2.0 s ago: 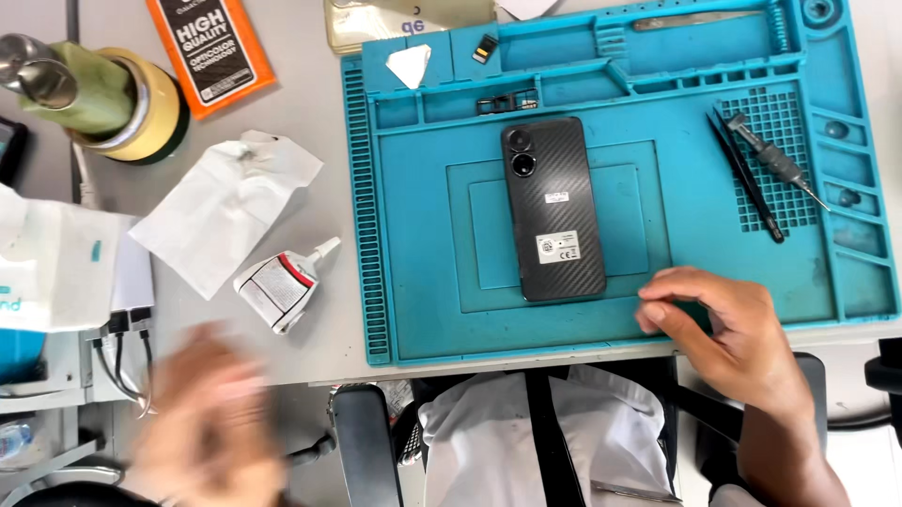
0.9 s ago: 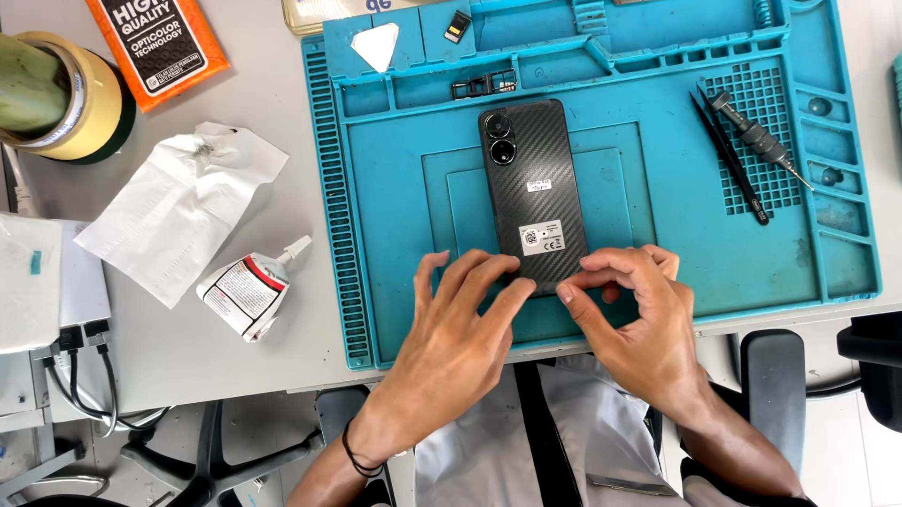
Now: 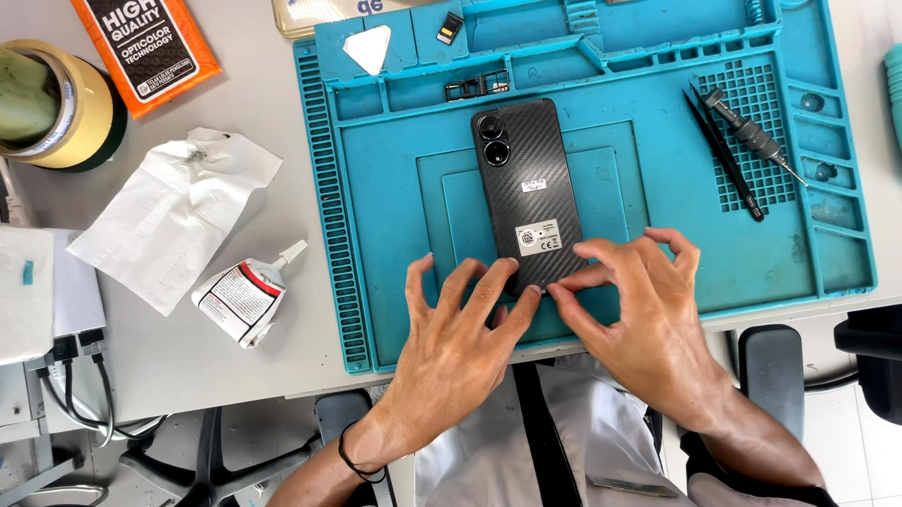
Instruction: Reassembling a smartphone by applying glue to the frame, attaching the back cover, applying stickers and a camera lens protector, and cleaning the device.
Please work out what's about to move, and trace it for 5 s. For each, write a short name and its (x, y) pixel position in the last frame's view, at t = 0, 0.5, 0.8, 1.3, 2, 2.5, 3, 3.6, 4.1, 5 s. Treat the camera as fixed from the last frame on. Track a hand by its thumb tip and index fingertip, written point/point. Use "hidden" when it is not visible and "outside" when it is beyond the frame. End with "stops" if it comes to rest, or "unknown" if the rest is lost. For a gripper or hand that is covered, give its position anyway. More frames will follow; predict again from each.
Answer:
black smartphone: (530, 194) (529, 196) (533, 195) (540, 192) (534, 193) (528, 199) (611, 161) (520, 217) stops
white tissue: (175, 214) (175, 214) (175, 214) (175, 214) (175, 214) (175, 214) (175, 214) (175, 214) (175, 214) (439, 297)
left hand: (490, 302)/(528, 290) (504, 317)/(528, 293) (516, 290)/(548, 290) (511, 288)/(541, 295) (573, 299)/(595, 300) (563, 388)/(577, 388) (467, 390)/(474, 416) (115, 396)/(180, 383) outside (385, 418)/(354, 388)
right hand: (554, 288)/(575, 253) (625, 265)/(636, 240) (609, 265)/(596, 243) (591, 274)/(575, 253) (613, 246)/(588, 235) (486, 282)/(517, 176) (642, 200)/(655, 154) (575, 226)/(599, 172) (565, 227)/(590, 187) (484, 446)/(465, 301)

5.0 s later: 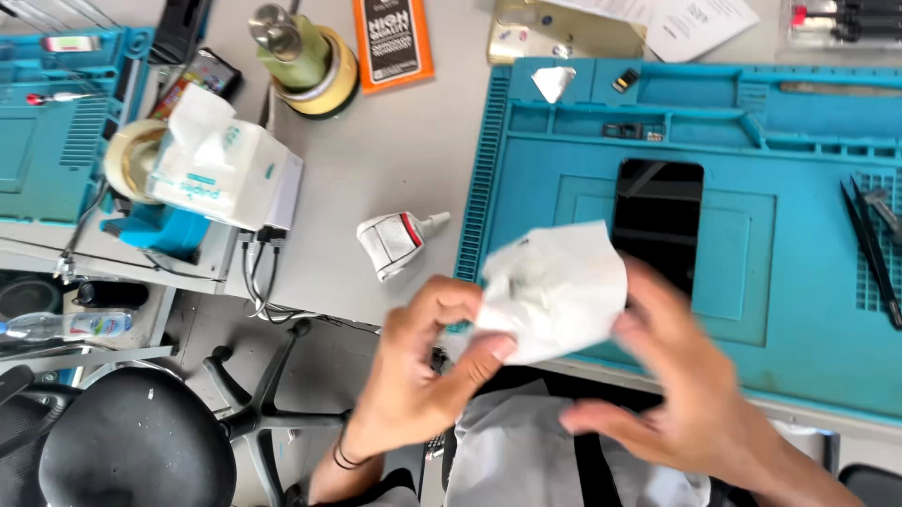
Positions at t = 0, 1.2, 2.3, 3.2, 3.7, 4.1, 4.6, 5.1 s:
white tissue: (552, 292) (470, 320) (498, 324) (502, 310) (504, 360) (499, 336) (494, 284) (254, 32)
left hand: (508, 345)/(489, 315) (437, 359)/(426, 340) (467, 364)/(425, 315) (439, 338)/(458, 332) (470, 354)/(473, 334) (494, 378)/(479, 334) (441, 293)/(444, 288) (330, 61)/(242, 43)
right hand: (564, 420)/(589, 288) (490, 331)/(500, 291) (504, 343)/(534, 291) (511, 335)/(503, 311) (513, 345)/(501, 347) (500, 353)/(483, 349) (476, 282)/(450, 268) (242, 26)/(227, 31)

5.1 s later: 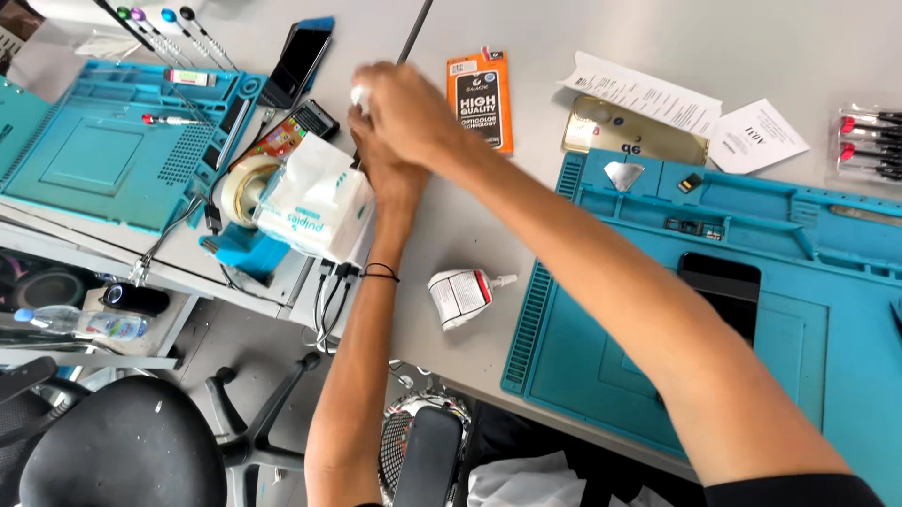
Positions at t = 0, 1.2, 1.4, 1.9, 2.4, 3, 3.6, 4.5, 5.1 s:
black smartphone: (719, 307) (719, 307) (719, 307) (719, 307) (719, 307) (711, 331) (689, 324) (681, 316) (688, 321)
white tissue: (361, 97) (395, 93) (398, 90) (643, 95) outside (826, 262) (729, 247) (711, 245) (694, 311)
left hand: (426, 131)/(357, 107) (408, 113)/(398, 126) (412, 110)/(390, 117) (474, 168)/(456, 152) (795, 450)/(719, 341) (734, 421)/(708, 371) (693, 388)/(675, 339) (683, 359)/(672, 305) (672, 388)/(663, 338)
right hand: (370, 97)/(356, 99) (392, 122)/(385, 89) (385, 111)/(384, 92) (677, 88)/(649, 73) outside (832, 276)/(809, 236) (742, 274)/(720, 242) (722, 274)/(704, 239) (699, 345)/(681, 322)

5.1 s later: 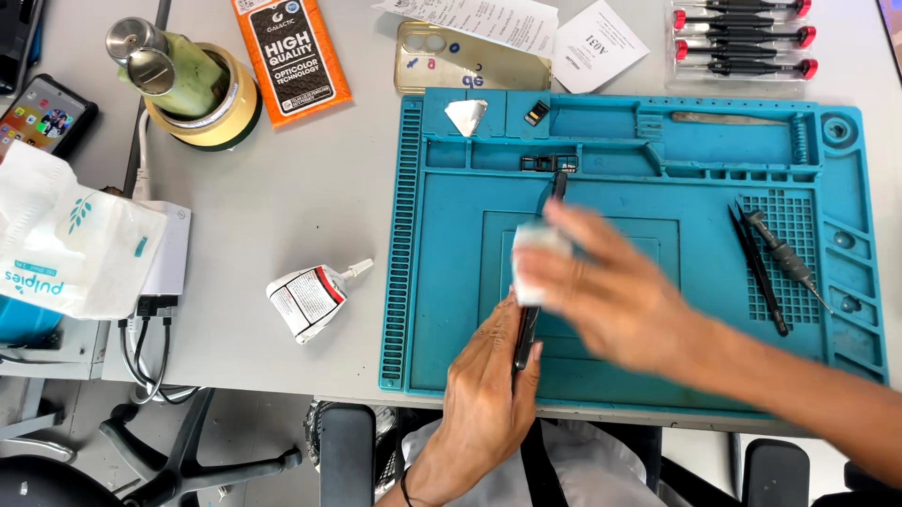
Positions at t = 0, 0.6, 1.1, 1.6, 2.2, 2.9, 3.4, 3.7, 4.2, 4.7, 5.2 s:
black smartphone: (543, 268) (546, 275) (555, 287) (554, 273) (565, 288) (567, 274) (572, 289) (574, 305) (594, 302) (582, 306) (578, 306)
white tissue: (540, 263) (566, 218) (582, 243) (545, 345) (636, 178) (666, 196) (548, 320) (554, 311) (557, 348) (583, 295) (591, 261)
left hand: (535, 347)/(519, 295) (537, 346)/(523, 300) (533, 367)/(535, 314) (537, 356)/(534, 312) (541, 356)/(554, 320) (558, 337)/(576, 312) (553, 365)/(535, 388) (563, 366)/(531, 394) (559, 385)/(550, 381) (575, 358)/(563, 374) (575, 359)/(577, 326)
right hand: (552, 297)/(525, 282) (580, 220)/(542, 219) (623, 250)/(559, 239) (558, 378)/(526, 364) (664, 170)/(628, 157) (652, 214)/(635, 181) (557, 361)/(534, 309) (566, 334)/(528, 319) (550, 377)/(525, 365) (586, 380)/(566, 288) (581, 359)/(575, 259)

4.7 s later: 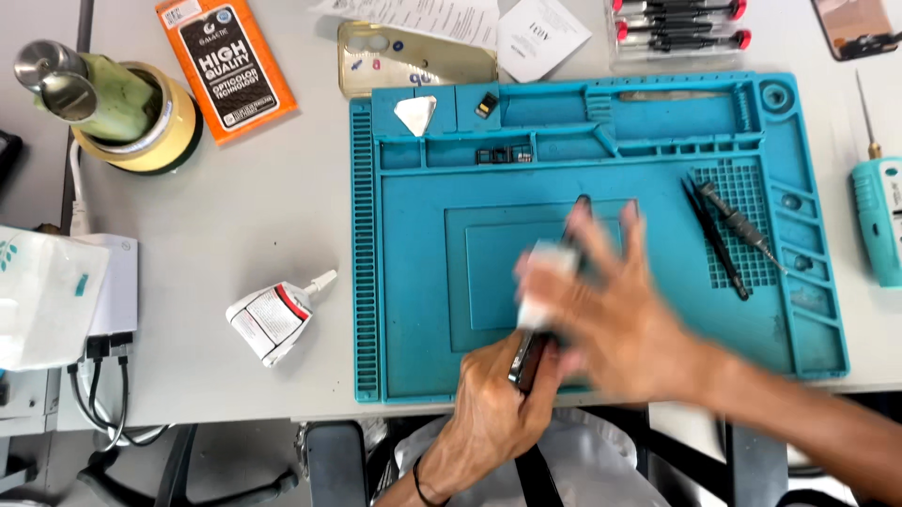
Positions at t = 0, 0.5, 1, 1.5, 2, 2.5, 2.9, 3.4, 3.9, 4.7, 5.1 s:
black smartphone: (551, 296) (547, 297) (546, 289) (544, 299) (544, 300) (553, 289) (531, 308) (565, 324) (579, 317) (576, 297) (574, 270)
white tissue: (547, 286) (552, 251) (518, 318) (532, 287) (570, 213) (516, 337) (589, 221) (627, 260) (570, 313) (571, 291) (611, 214)
left hand: (548, 349)/(538, 366) (548, 350)/(548, 317) (535, 362)/(521, 385) (541, 357)/(532, 371) (549, 349)/(542, 365) (542, 362)/(506, 394) (529, 341)/(512, 362) (587, 331)/(568, 298) (588, 337)/(572, 318) (575, 310)/(571, 316) (596, 282)/(571, 250)
right hand: (558, 371)/(529, 281) (553, 350)/(536, 251) (543, 426)/(494, 314) (548, 395)/(508, 283) (575, 236)/(556, 201) (546, 346)/(500, 335) (614, 220)/(577, 212) (647, 285)/(623, 247) (580, 440)/(539, 335) (570, 442)/(544, 315) (608, 366)/(596, 215)

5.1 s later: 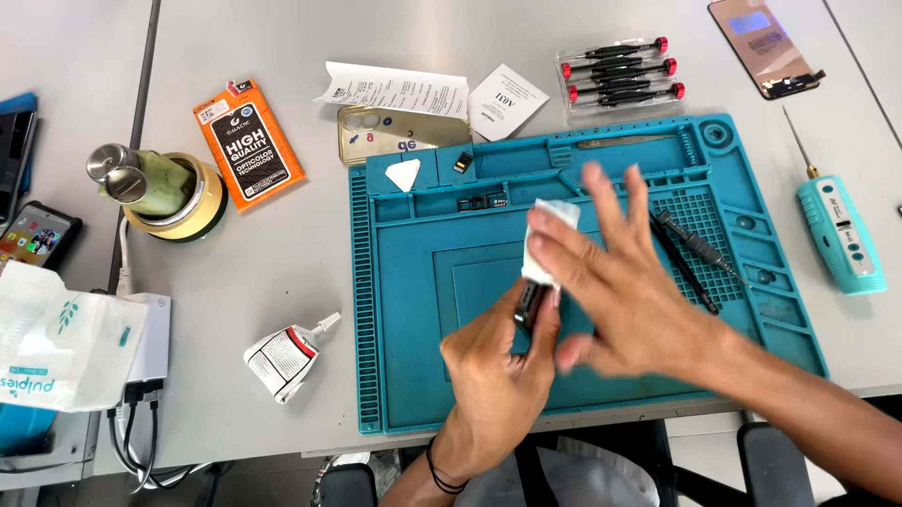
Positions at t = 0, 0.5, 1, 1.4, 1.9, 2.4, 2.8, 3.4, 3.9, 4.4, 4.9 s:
black smartphone: (536, 292) (542, 288) (547, 304) (535, 326) (538, 371) (558, 329) (543, 318) (528, 343) (527, 353) (521, 348) (523, 358)
white tissue: (550, 241) (559, 242) (571, 255) (568, 287) (538, 343) (548, 325) (591, 251) (510, 351) (535, 280) (529, 390) (544, 374)
left hand: (555, 301)/(532, 275) (555, 299)/(548, 319) (562, 310)/(546, 336) (548, 340)/(522, 309) (534, 401)/(518, 386) (534, 349)/(550, 350) (531, 344)/(535, 339) (446, 319)/(517, 300) (458, 314)/(532, 304) (470, 313)/(521, 317) (477, 314)/(506, 318)
right hand: (565, 369)/(537, 242) (575, 373)/(546, 233) (585, 388)/(558, 250) (565, 307)/(527, 282) (558, 316)/(531, 327) (540, 332)/(518, 322) (608, 258)/(579, 233) (533, 488)/(481, 360) (546, 416)/(505, 285) outside/(505, 406) (565, 490)/(518, 390)

